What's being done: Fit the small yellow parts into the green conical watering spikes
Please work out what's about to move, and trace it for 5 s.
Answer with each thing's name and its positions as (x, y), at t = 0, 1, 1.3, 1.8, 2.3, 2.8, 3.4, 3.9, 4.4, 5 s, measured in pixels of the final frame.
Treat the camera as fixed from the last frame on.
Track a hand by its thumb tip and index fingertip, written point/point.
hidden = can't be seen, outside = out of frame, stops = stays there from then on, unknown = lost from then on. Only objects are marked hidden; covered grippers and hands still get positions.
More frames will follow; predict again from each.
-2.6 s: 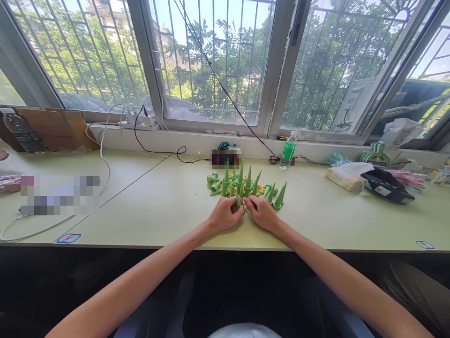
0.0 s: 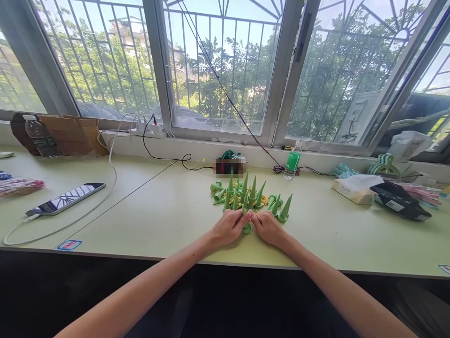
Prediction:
green conical watering spike: (247, 226) (242, 222) (243, 223) (244, 224) (242, 219) (246, 214) (246, 213) (243, 208) (243, 209) (245, 212)
left hand: (250, 215)/(240, 227) (245, 204)/(243, 220) (246, 206)/(241, 221) (246, 208)/(240, 222) (244, 202)/(244, 218) (254, 222)/(247, 225) (252, 222)/(240, 224) (250, 213)/(242, 219) (251, 215)/(239, 220) (250, 219)/(241, 224)
right hand: (249, 213)/(261, 228) (248, 216)/(249, 223) (249, 216)/(254, 226) (249, 214)/(255, 226) (248, 218)/(253, 225) (251, 213)/(257, 227) (251, 210)/(258, 228) (250, 211)/(250, 210) (252, 212)/(247, 211) (251, 212)/(255, 222)

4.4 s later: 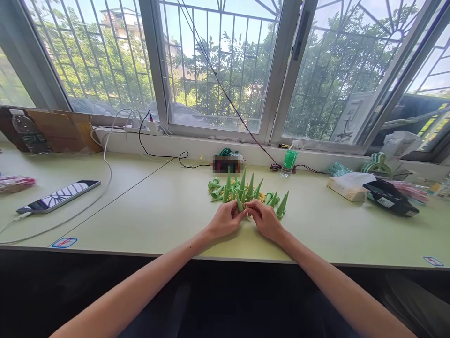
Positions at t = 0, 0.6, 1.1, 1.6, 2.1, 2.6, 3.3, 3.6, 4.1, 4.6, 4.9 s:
left hand: (248, 212)/(236, 217) (247, 216)/(238, 220) (248, 211)/(242, 215) (247, 214)/(246, 218) (248, 208)/(244, 212) (248, 211)/(246, 209) (246, 222)/(241, 224) (246, 217)/(239, 220) (247, 212)/(245, 215) (246, 219)/(241, 221) (246, 218)/(241, 222)
right hand: (249, 209)/(245, 208) (248, 209)/(252, 219) (250, 206)/(255, 216) (250, 207)/(255, 217) (249, 206)/(252, 213) (248, 208)/(249, 211) (249, 207)/(260, 221) (248, 206)/(253, 215) (246, 211)/(246, 213) (249, 210)/(256, 221) (249, 209)/(256, 221)

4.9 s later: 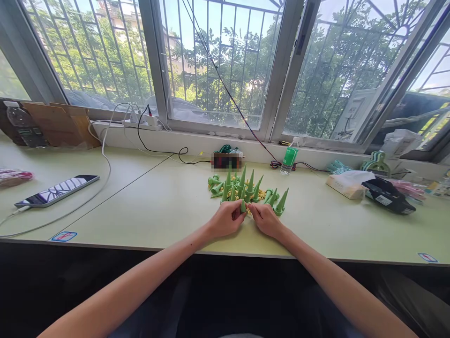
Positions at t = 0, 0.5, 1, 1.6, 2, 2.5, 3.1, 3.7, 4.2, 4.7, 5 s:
left hand: (245, 215)/(240, 218) (249, 210)/(246, 211) (244, 218)/(239, 220) (246, 208)/(240, 210) (245, 208)/(242, 210) (245, 212)/(242, 214) (244, 214)/(243, 216) (246, 211)/(250, 211) (246, 210)/(251, 207) stops
right hand: (249, 205)/(256, 217) (246, 207)/(254, 216) (249, 204)/(259, 217) (246, 206)/(244, 201) (247, 207)/(242, 205) (246, 209)/(245, 213) (249, 205)/(255, 216) stops

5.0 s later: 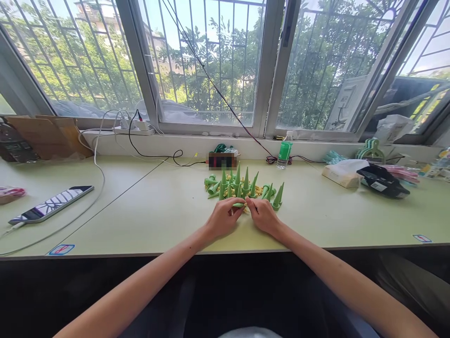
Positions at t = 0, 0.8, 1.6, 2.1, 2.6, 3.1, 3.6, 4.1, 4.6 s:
left hand: (242, 208)/(247, 204) (238, 212)/(233, 215) (241, 206)/(231, 211) (241, 207)/(231, 213) (239, 201)/(232, 210) (240, 202)/(235, 208) (240, 202)/(232, 210) (241, 202)/(238, 207) (243, 205)/(241, 206)
right hand: (247, 199)/(252, 213) (245, 210)/(246, 210) (250, 199)/(249, 200) (248, 197)/(248, 201) (249, 196)/(249, 200) (247, 199)/(246, 203) stops

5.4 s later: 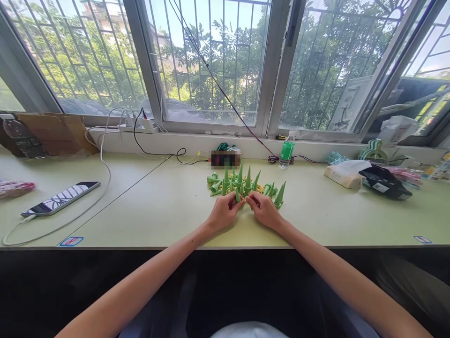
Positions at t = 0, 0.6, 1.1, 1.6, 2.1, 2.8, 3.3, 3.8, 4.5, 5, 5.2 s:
left hand: (245, 201)/(234, 208) (245, 201)/(236, 208) (244, 200)/(240, 205) (245, 200)/(240, 204) (245, 201)/(235, 208) (245, 201)/(234, 208) (244, 200)/(236, 207) (244, 200)/(235, 207) (246, 204)/(240, 209) stops

